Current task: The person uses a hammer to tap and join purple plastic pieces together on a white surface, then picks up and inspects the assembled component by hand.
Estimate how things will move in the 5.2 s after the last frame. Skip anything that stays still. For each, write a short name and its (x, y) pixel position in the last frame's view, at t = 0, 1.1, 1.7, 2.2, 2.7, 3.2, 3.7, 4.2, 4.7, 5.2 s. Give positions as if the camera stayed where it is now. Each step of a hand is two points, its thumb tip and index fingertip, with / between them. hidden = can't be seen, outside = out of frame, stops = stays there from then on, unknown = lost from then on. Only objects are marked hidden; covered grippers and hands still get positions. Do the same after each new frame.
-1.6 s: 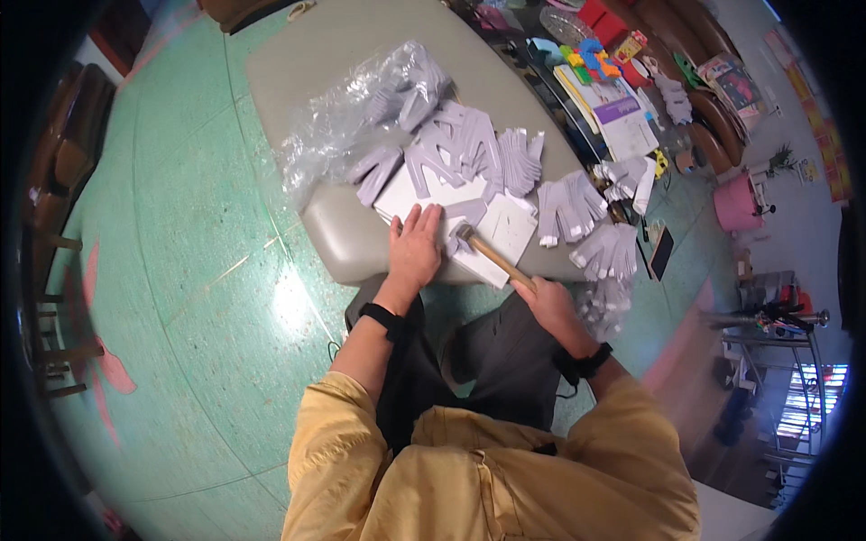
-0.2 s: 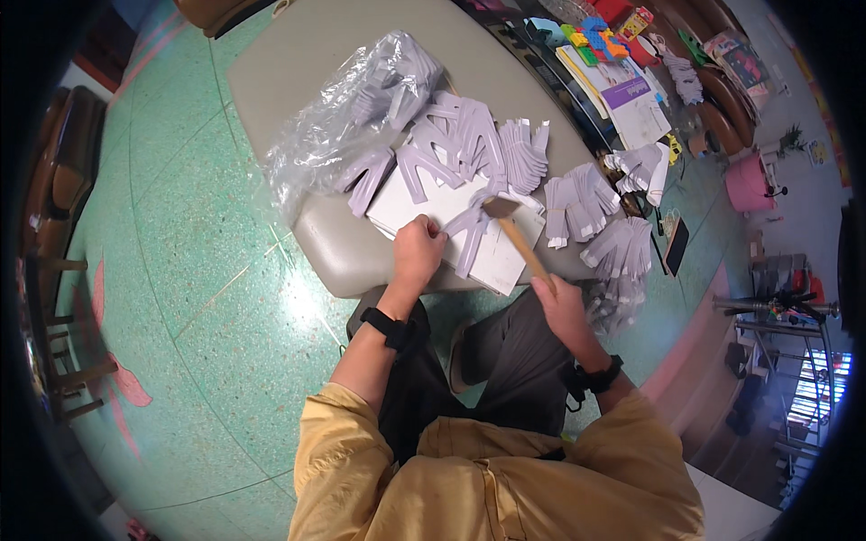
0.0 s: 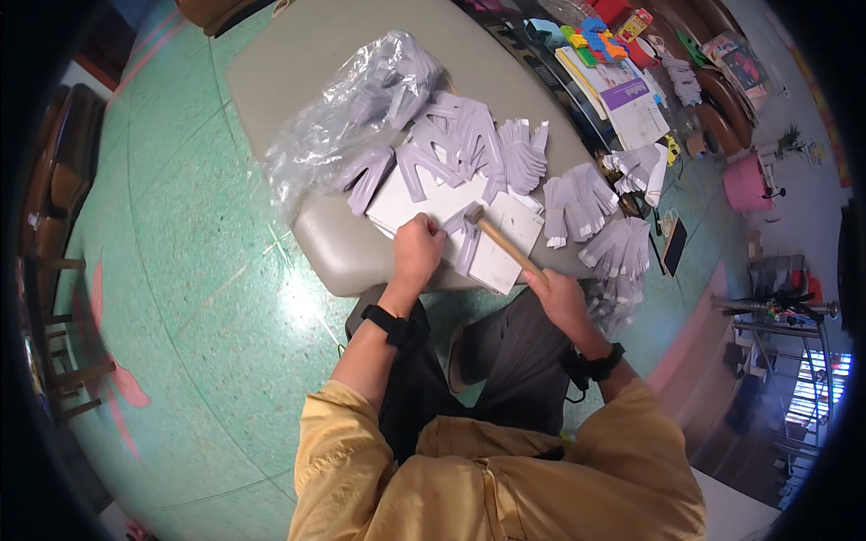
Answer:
wooden-handled hammer: (505, 245) (548, 235) (531, 263) (511, 282) (519, 274) (542, 265) (547, 255) (540, 264) (547, 270) (539, 271)
V-shaped purple piece: (464, 230) (495, 261) (517, 331) (510, 342) (511, 345) (475, 291) (374, 167) (370, 174) stops
V-shaped purple piece: hidden hidden hidden hidden hidden hidden hidden (451, 246) (453, 231) (452, 215)
left hand: (443, 234)/(432, 231) (460, 277)/(456, 276) (499, 330)/(500, 318) (508, 330)/(508, 330) (494, 299)/(502, 327) (478, 283)/(478, 288) (381, 192)/(371, 185) (373, 212)/(367, 206) (439, 248)/(446, 235) (438, 167)/(436, 146)
right hand: (526, 276)/(543, 286) (537, 277)/(534, 282) (519, 329)/(528, 322) (511, 344)/(507, 339) (515, 343)/(515, 342) (528, 312)/(533, 315) (535, 298)/(540, 301) (530, 303)/(537, 308) (536, 306)/(542, 311) (530, 310)/(538, 316)

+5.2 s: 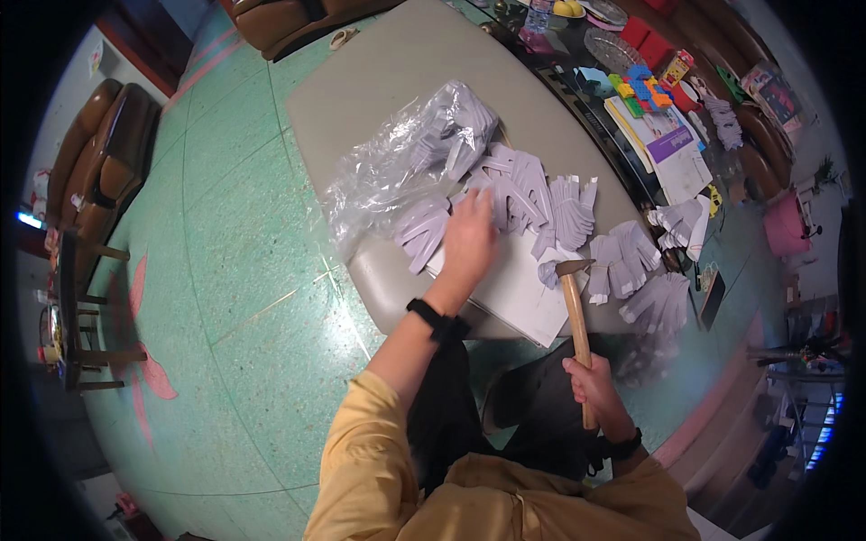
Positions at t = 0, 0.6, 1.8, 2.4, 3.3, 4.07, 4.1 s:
wooden-handled hammer: (578, 325) (588, 314) (543, 292) (534, 283) (544, 288) (574, 284) (571, 282)
left hand: (488, 221)/(487, 200) (481, 281)/(481, 277) (489, 287)/(484, 259) (490, 287)/(474, 251) (486, 290)/(477, 252) (497, 288)/(493, 262) (498, 287)/(493, 262)
right hand: (566, 362)/(573, 368) (577, 348)/(576, 363) (549, 322)/(559, 332) (539, 315)/(551, 328) (552, 315)/(563, 325) (582, 317)/(595, 322) (582, 316)/(596, 321)

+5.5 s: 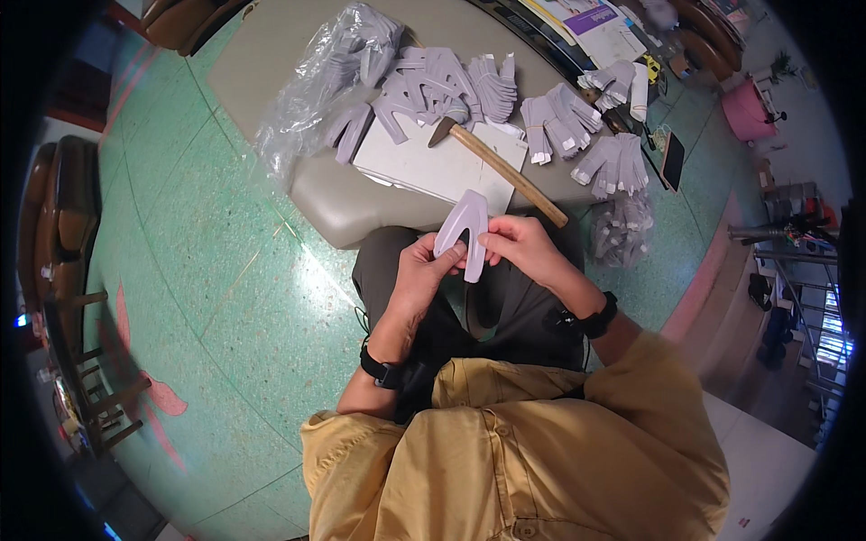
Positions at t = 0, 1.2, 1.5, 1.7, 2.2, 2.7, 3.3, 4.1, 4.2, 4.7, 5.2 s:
V-shaped purple piece: (465, 226) (472, 227) (479, 233) (467, 252) (452, 252) (451, 258) (457, 252) (489, 251) stops
left hand: (463, 246)/(466, 243) (488, 265)/(478, 260) (461, 253)/(450, 240) (461, 264)/(461, 253) (466, 265)/(464, 266) (465, 256)/(469, 257) (467, 242)/(472, 247) (473, 267)/(471, 270) (465, 263)/(461, 263) (473, 268)/(469, 262) (484, 274)/(473, 267)
right hand: (481, 237)/(479, 242) (489, 245)/(492, 238) (495, 250)/(495, 249) (491, 264)/(486, 265) (475, 277)/(471, 274) (483, 281)/(483, 288) (480, 264)/(480, 277) (487, 259)/(484, 265) (489, 256)/(485, 263) (486, 256)/(484, 268) (488, 262)/(491, 264)

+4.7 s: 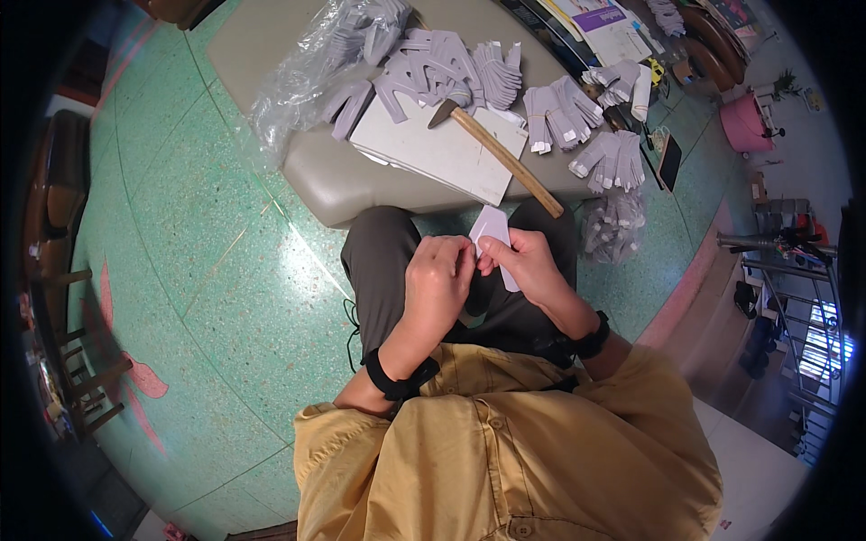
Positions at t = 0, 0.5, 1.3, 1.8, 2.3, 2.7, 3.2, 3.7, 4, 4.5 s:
V-shaped purple piece: (491, 234) (491, 236) (481, 248) (487, 250) (486, 243) (489, 232) (489, 236) stops
left hand: (470, 252)/(466, 245) (480, 258)/(470, 251) (463, 260)/(463, 262) (464, 260)/(465, 262) (462, 269)/(473, 262) (460, 260)/(456, 256) (464, 261)/(460, 256) (459, 264)/(463, 263) (464, 268)/(464, 271) (465, 257)/(464, 262)
right hand: (483, 240)/(479, 253) (484, 247)/(486, 250) (472, 248)/(476, 248) (477, 237)/(478, 242) (480, 232)/(477, 236) (476, 245)/(473, 251) (476, 257)/(476, 263) (477, 263)/(475, 263) (478, 240)/(477, 245) (479, 232)/(478, 241)

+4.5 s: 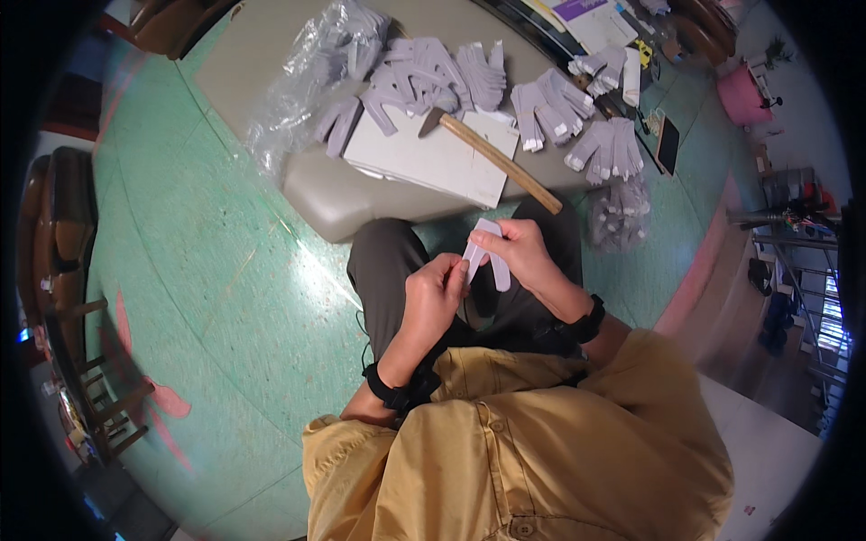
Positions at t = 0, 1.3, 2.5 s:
V-shaped purple piece: (486, 243) (448, 157) (451, 155)
left hand: (464, 263)/(464, 268) (443, 196)/(424, 167) (442, 195)/(425, 167)
right hand: (476, 237)/(477, 246) (496, 190)/(508, 199) (502, 182)/(517, 187)

